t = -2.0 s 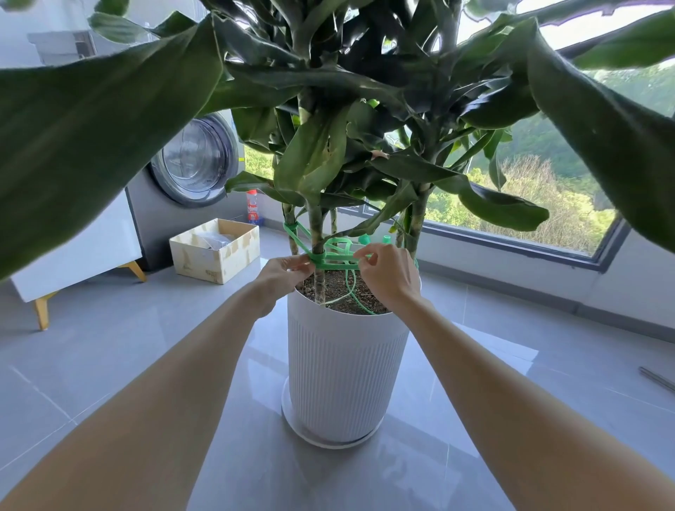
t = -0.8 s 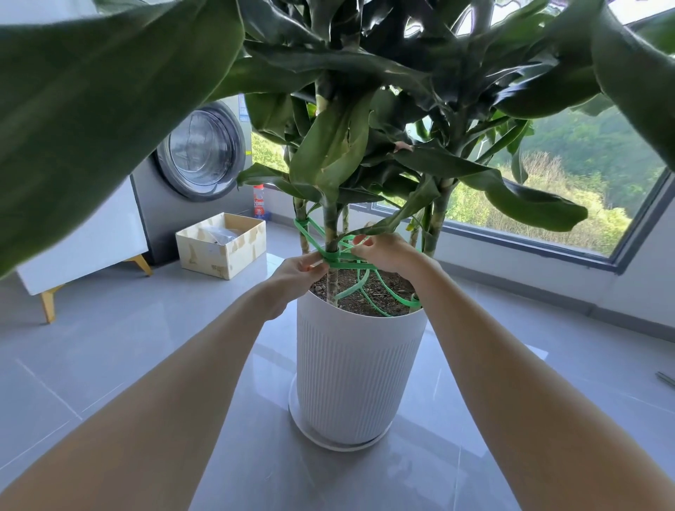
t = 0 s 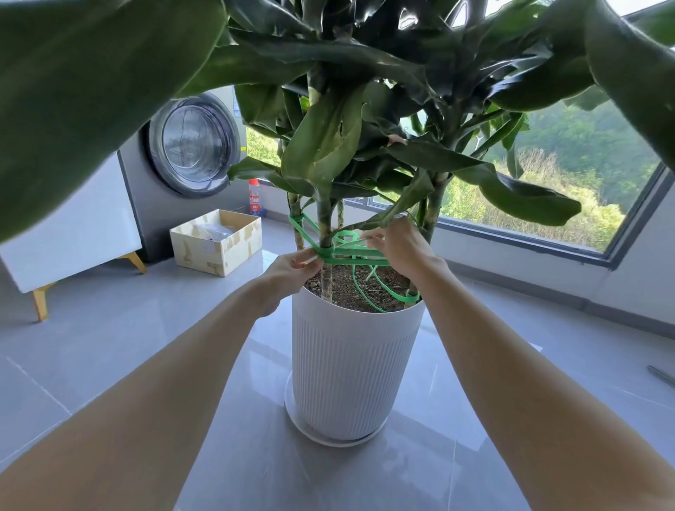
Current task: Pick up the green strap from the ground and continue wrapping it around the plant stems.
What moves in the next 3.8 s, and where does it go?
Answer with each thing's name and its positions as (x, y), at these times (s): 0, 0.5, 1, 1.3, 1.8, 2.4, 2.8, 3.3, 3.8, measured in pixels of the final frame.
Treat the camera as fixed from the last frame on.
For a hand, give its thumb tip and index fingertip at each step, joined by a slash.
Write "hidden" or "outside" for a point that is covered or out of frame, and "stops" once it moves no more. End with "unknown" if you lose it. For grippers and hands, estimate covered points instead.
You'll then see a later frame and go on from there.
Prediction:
green plastic strap: (348, 257) (352, 257) (360, 257) (366, 257) stops
right hand: (372, 238)/(369, 233) (401, 241)/(386, 242) (413, 244)/(403, 252) (447, 256)/(432, 254) (417, 249)/(388, 256) (412, 253)/(384, 258) (404, 253)/(390, 252) (408, 250)/(401, 248) (416, 257)/(410, 258)

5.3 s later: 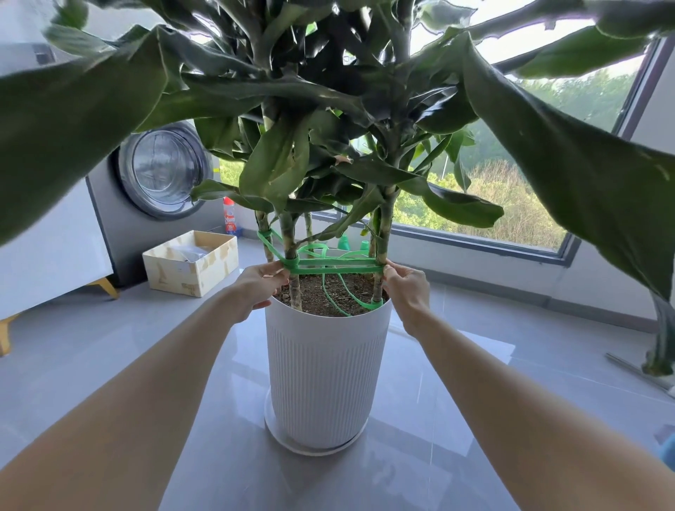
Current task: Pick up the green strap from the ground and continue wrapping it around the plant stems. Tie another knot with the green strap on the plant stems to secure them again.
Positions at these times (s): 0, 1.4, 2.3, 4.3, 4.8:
green plastic strap: (333, 267) (286, 260) (414, 297) stops
leafy plant in white ribbed pot: (323, 358) (323, 358) (337, 356) (351, 366) (349, 364)
left hand: (290, 267)/(288, 258) (289, 269)/(284, 265) (340, 304)/(307, 309) unknown
right hand: (388, 266)/(378, 264) (304, 258)/(307, 254) (390, 309)/(385, 297) (392, 318)/(395, 315) (373, 319)/(382, 321)

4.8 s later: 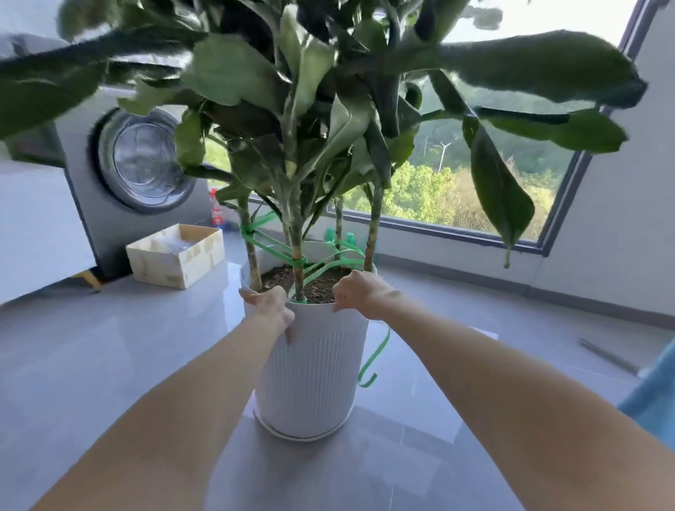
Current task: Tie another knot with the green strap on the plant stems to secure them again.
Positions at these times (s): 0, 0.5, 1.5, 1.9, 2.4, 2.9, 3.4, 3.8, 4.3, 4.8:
green plastic strap: (319, 271) (319, 271) (286, 285) (275, 265) (259, 250) (233, 250) stops
right hand: (333, 302)/(343, 304) (314, 306)/(330, 306) (340, 316)/(349, 318) (322, 284)/(315, 285) (295, 284)/(291, 285) (284, 295)/(279, 291) (301, 267)/(303, 261) (300, 259)/(303, 249) (294, 261)/(297, 253) (290, 264)/(296, 254)

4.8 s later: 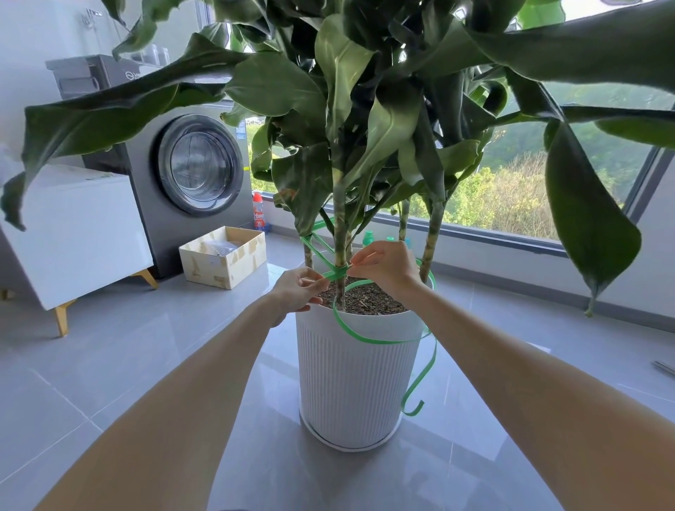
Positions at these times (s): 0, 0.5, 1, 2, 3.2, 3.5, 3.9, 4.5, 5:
green plastic strap: (340, 273) (338, 272) (338, 272) (340, 273) (352, 282) (356, 286) (358, 312) (361, 313) (352, 308)
left hand: (330, 280)/(325, 283) (330, 275)/(324, 278) (335, 273)/(329, 276) (341, 271)/(337, 276) (352, 262)/(337, 257) (349, 263)/(337, 271) (346, 266)/(346, 271) (348, 266)/(346, 273) (356, 272)/(349, 274)
right hand: (347, 273)/(353, 264) (344, 272)/(352, 262) (345, 268)/(351, 262) (351, 257)/(348, 253) (364, 282)/(363, 288) (361, 297)/(361, 303) (364, 329)/(354, 336) (380, 339)/(359, 341) (358, 346)/(341, 344)

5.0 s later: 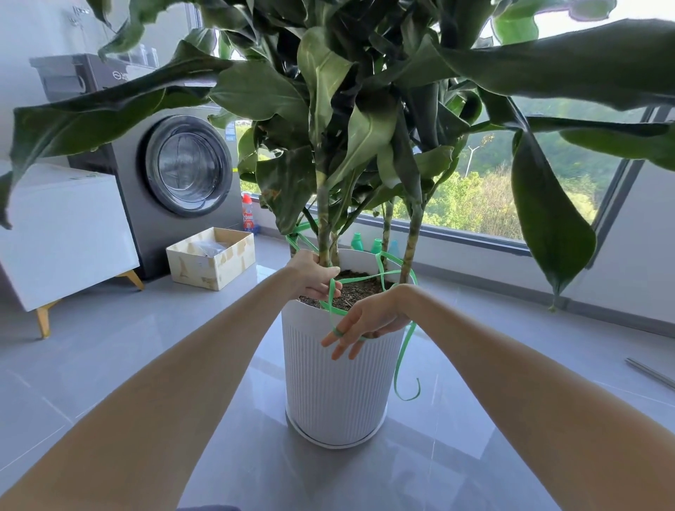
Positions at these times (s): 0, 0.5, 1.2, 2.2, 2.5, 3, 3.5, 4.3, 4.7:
green plastic strap: (334, 307) (333, 306) (327, 279) (323, 276) (322, 275) (324, 275) (345, 297) (353, 300) (351, 311)
left hand: (338, 271)/(333, 274) (336, 290)/(324, 275) (322, 282)/(314, 272) (310, 273)/(308, 273) (309, 271)/(311, 273) (319, 272)/(317, 270) (320, 270)/(307, 266) (312, 281)/(325, 271) (313, 289)/(325, 272)
right hand: (340, 343)/(324, 341) (370, 319)/(347, 315) (332, 267)/(335, 264) (331, 265)/(330, 263) (332, 265)/(331, 264) (332, 263)/(332, 263) (388, 297)/(372, 292) (372, 283)/(371, 284) (378, 336)/(371, 345)

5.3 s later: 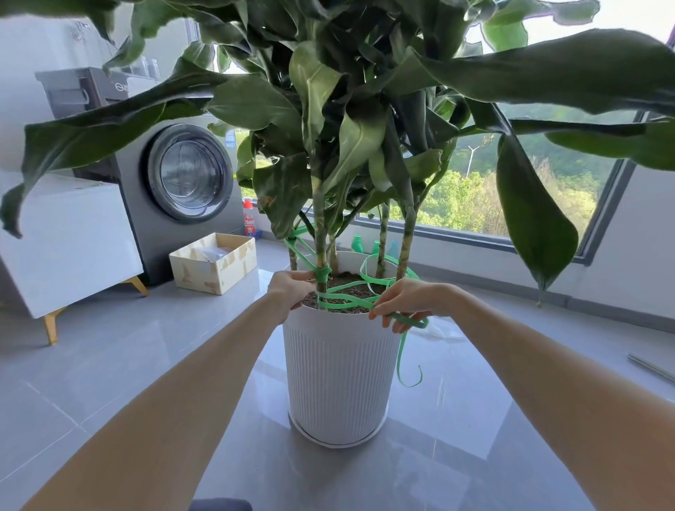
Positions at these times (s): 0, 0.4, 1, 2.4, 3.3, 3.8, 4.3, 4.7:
green plastic strap: (351, 302) (357, 302) (357, 309) (346, 300) (326, 278) (354, 298) (343, 303) (342, 294)
left hand: (315, 283)/(315, 275) (345, 290)/(340, 287) (315, 306)/(315, 308) (312, 341)/(332, 320) (300, 307)/(300, 316) (345, 285)/(339, 287) (296, 300)/(297, 314) (324, 304)/(316, 297)
right hand: (372, 312)/(370, 317) (373, 309)/(370, 316) (396, 317)/(399, 334) (365, 308)/(364, 308) (356, 271)/(354, 282) (367, 306)/(368, 317) (384, 296)/(391, 312) (362, 292)/(367, 308)

